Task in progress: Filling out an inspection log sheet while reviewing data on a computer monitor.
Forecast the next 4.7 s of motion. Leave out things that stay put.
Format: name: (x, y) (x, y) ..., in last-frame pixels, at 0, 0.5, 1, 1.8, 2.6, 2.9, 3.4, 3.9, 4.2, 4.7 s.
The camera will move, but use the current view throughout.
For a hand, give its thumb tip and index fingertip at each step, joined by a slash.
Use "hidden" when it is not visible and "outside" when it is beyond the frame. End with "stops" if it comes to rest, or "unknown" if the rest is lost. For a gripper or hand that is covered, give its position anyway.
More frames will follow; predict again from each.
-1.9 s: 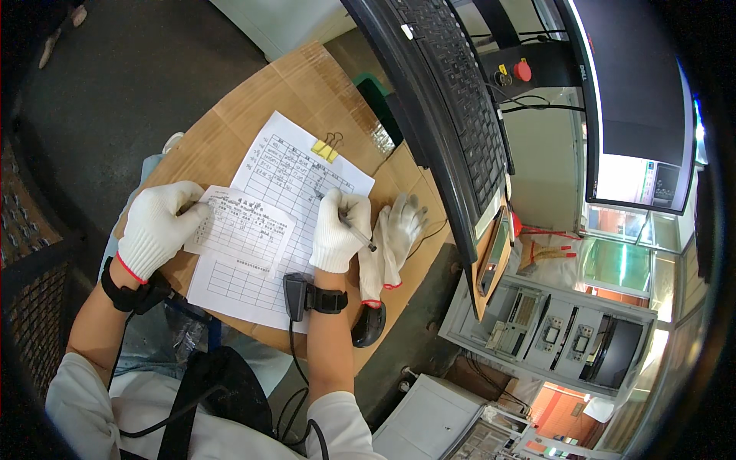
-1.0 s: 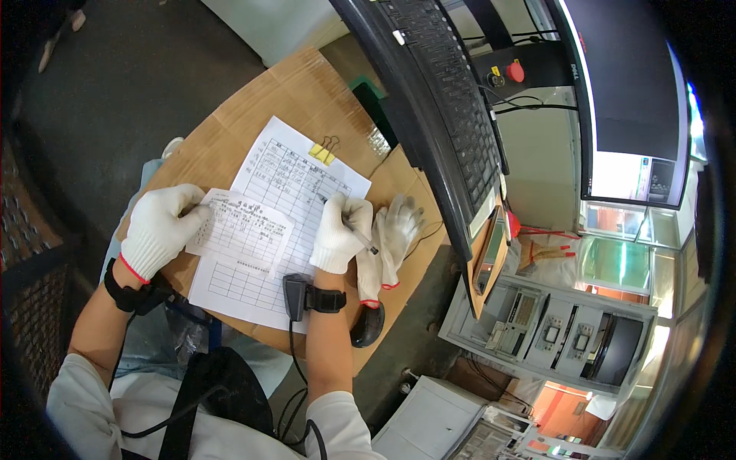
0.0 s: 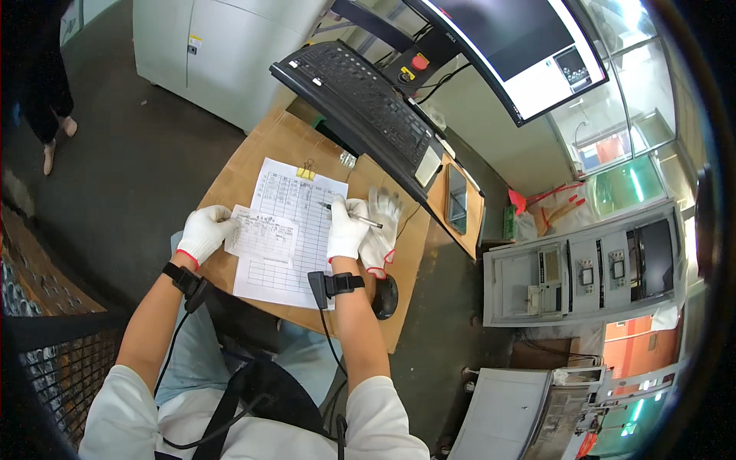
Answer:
small handwritten paper slip: (261, 236) (263, 238) (264, 238) (266, 241) (238, 189) (250, 228) (291, 246) stops
black and clear pen: (351, 215) (344, 218) (342, 217) (354, 215) (317, 246) (295, 265) (298, 269) (300, 273) (300, 272) (306, 269)
left hand: (236, 223)/(231, 220) (235, 226)/(231, 224) (236, 227)/(231, 225) (238, 228)/(235, 224) (217, 230)/(228, 228) (263, 259)/(271, 245) (254, 255)/(264, 252) (258, 258)/(262, 252) stops
right hand: (336, 197)/(341, 209) (325, 197)/(330, 208) (324, 199)/(329, 211) (336, 195)/(341, 208) (321, 303)/(340, 280) (286, 263)/(297, 250) (318, 261)/(313, 246) (285, 267)/(285, 264) (285, 267)/(285, 265) (291, 266)/(290, 264)

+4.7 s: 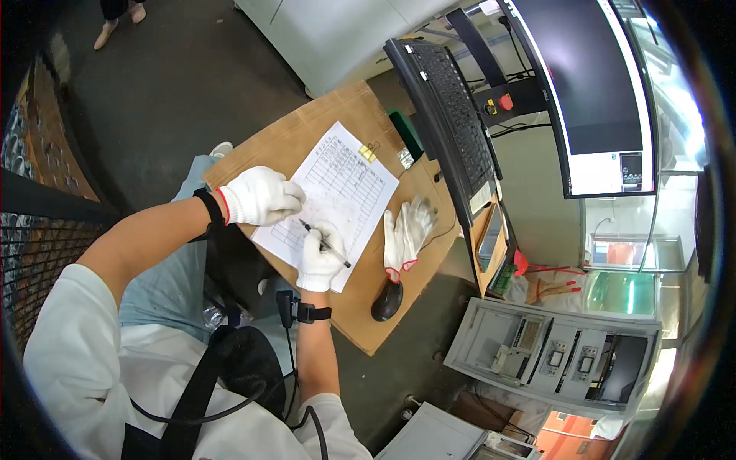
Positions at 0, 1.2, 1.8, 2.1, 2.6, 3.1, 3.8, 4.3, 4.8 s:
small handwritten paper slip: (327, 213) (321, 213) (322, 212) (320, 212) (323, 211) (316, 207) (316, 224) (316, 224) hidden
black and clear pen: (325, 243) (325, 243) (324, 243) (323, 244) (326, 242) (343, 256) (281, 292) (342, 283) hidden
left hand: (289, 213)/(293, 209) (289, 213)/(294, 209) (289, 212)/(294, 209) (289, 213)/(294, 210) (290, 213)/(297, 210) (279, 193)/(297, 168) (246, 251)/(275, 202) (296, 228)/(313, 202) (335, 227)/(331, 226)
right hand: (312, 234)/(312, 231) (313, 234)/(313, 228) (313, 233)/(313, 228) (313, 234)/(313, 229) (317, 234)/(316, 228) (332, 245)/(335, 239) (275, 288)/(280, 275) (330, 275)/(332, 262) (379, 227)/(383, 213)

